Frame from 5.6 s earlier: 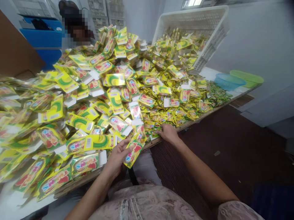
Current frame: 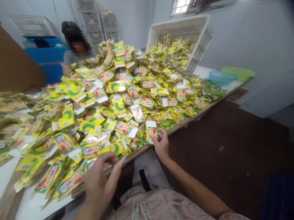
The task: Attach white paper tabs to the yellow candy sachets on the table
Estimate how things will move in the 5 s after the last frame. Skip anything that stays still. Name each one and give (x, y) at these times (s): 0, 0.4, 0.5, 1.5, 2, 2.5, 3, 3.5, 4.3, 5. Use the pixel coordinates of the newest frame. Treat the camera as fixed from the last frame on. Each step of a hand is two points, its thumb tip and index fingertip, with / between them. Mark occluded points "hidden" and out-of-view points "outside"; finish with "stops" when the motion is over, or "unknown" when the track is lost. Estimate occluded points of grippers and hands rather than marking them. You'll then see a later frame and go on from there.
yellow candy box with white flap: (152, 133) (144, 148) (142, 147) (145, 157) (141, 153) (142, 151) (145, 154) (143, 157) (144, 154) (145, 157)
small green candy sachet: hidden hidden hidden hidden (150, 127) (147, 135) hidden hidden hidden hidden
left hand: (125, 159)/(121, 154) (144, 143)/(141, 140) (143, 140)/(140, 140) (147, 148)/(147, 149) (142, 144)/(141, 144) (142, 142)/(141, 142) (147, 148)/(144, 142) (146, 148)/(144, 144) (148, 148)/(144, 144) (150, 150)/(147, 146)
right hand: (151, 135)/(157, 129) (152, 138)/(152, 138) (154, 127)/(156, 127) (150, 141)/(149, 140) (153, 129)/(149, 127) (151, 134)/(152, 135) (146, 140)/(147, 141) (149, 145)/(151, 144) (148, 140)/(149, 141) (148, 144)/(147, 142)

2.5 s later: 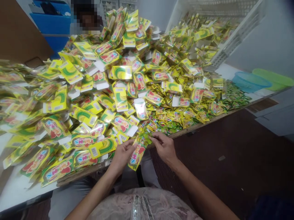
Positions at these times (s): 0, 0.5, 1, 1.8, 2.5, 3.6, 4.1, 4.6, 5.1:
yellow candy box with white flap: (137, 155) (140, 158) (138, 161) (139, 159) (139, 163) hidden hidden hidden hidden
yellow candy box with white flap: (141, 109) (141, 109) (141, 109) (141, 109) (141, 109) (144, 111) (136, 151) (139, 156) (138, 156)
left hand: (140, 144)/(139, 142) (144, 153)/(142, 144) (142, 153)/(142, 146) (145, 153)/(141, 146) (147, 157)/(145, 149) (73, 121)/(73, 120) (140, 146)/(136, 140) (144, 151)/(141, 142) (142, 148)/(138, 145)
right hand: (152, 137)/(152, 138) (145, 142)/(146, 144) (147, 149)/(150, 148) (147, 144)/(148, 145) (145, 149)/(145, 145) (148, 116)/(154, 116) (156, 140)/(154, 136) (156, 136)/(159, 133) (156, 136)/(160, 133)

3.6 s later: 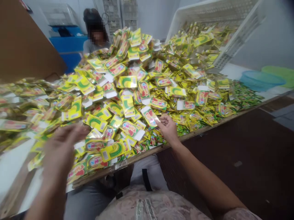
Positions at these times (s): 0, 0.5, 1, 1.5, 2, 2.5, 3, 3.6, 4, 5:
yellow candy box with white flap: (150, 116) (144, 155) (148, 160) (147, 160) (147, 158) (147, 166) (149, 164) (148, 161) (148, 163) (148, 168)
small green candy sachet: hidden hidden hidden hidden (164, 137) (157, 152) hidden hidden hidden hidden
small yellow candy sachet: hidden hidden hidden hidden hidden hidden hidden (188, 120) (161, 149) (156, 152)
left hand: (91, 127)/(89, 126) (148, 149)/(144, 144) (153, 154)/(149, 146) (150, 152)/(146, 150) (151, 152)/(149, 149) (151, 157)/(151, 153) (155, 155)/(152, 151) (152, 150)/(149, 149) (153, 153)/(150, 151) (155, 162)/(154, 154)
right hand: (155, 121)/(160, 120) (164, 144)/(162, 140) (163, 141)/(166, 138) (163, 141)/(168, 138) (163, 135)/(160, 133) (156, 150)/(157, 145) (155, 148)/(157, 140) (186, 122)/(185, 122) (160, 142)/(159, 145) (156, 156)/(152, 150)

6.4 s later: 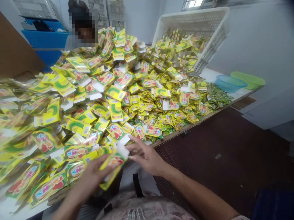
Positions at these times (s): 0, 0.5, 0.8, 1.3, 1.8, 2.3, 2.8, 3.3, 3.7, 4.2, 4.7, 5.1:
yellow candy box with white flap: (153, 130) (160, 127) (146, 138) (134, 158) (135, 167) (139, 165) (137, 161) (135, 167) (133, 170) hidden hidden hidden
yellow candy box with white flap: (140, 132) (140, 132) (140, 132) (140, 132) (140, 132) (140, 132) (140, 132) (140, 132) (140, 132) (140, 132) (148, 134) (132, 156)
small yellow candy sachet: hidden hidden hidden (152, 125) (144, 151) hidden hidden hidden hidden hidden hidden hidden
small green candy sachet: hidden hidden hidden hidden hidden hidden (154, 131) (140, 150) hidden hidden hidden hidden
right hand: (135, 154)/(132, 135) (160, 131)/(161, 126) (149, 143)/(148, 139) (150, 123)/(153, 123) (144, 150)/(151, 151) (155, 134)/(160, 137) (156, 131)/(161, 131) (142, 151)/(143, 146) (138, 158)/(136, 154) (133, 147)/(134, 137) (147, 140)/(147, 131) (141, 134)/(139, 130)

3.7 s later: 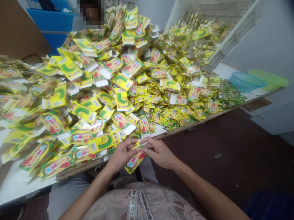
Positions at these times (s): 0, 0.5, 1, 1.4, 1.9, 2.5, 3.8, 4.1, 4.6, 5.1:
yellow candy box with white flap: (144, 125) (144, 125) (153, 126) (136, 146) (133, 146) (138, 156) (137, 151) (137, 151) (116, 152) hidden
right hand: (142, 149)/(140, 144) (137, 138)/(138, 128) (151, 132)/(152, 124) (145, 126)/(144, 122) (149, 121)/(150, 120) (145, 142)/(147, 142) (144, 137)/(146, 136) (142, 141)/(142, 136) (136, 139)/(137, 131) (161, 121)/(158, 117)

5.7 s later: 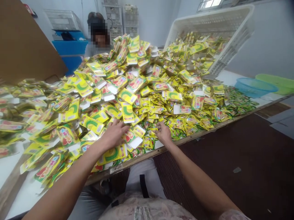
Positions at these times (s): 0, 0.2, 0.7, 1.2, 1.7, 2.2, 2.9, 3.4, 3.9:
yellow candy box with white flap: (131, 137) (131, 137) (129, 133) (141, 150) (145, 159) (142, 158) (141, 164) (140, 164) (143, 167)
small yellow candy sachet: hidden hidden hidden (155, 144) (159, 139) hidden hidden hidden hidden
small yellow candy sachet: hidden hidden hidden hidden hidden (165, 134) (156, 155) (152, 154) (157, 159)
left hand: (123, 140)/(128, 129) (127, 142)/(128, 130) (130, 136)/(128, 133) (144, 145)/(142, 138) (148, 155)/(145, 150) (146, 151)/(141, 148) (147, 158)/(145, 152) (147, 157)/(145, 151) (150, 162)/(149, 155)
right hand: (154, 130)/(155, 126) (160, 131)/(160, 129) (159, 133)/(160, 132) (156, 132)/(153, 133) (161, 134)/(161, 136) (166, 132)/(169, 136) (151, 150)/(152, 153) (148, 150)/(147, 146) (151, 155)/(150, 141)

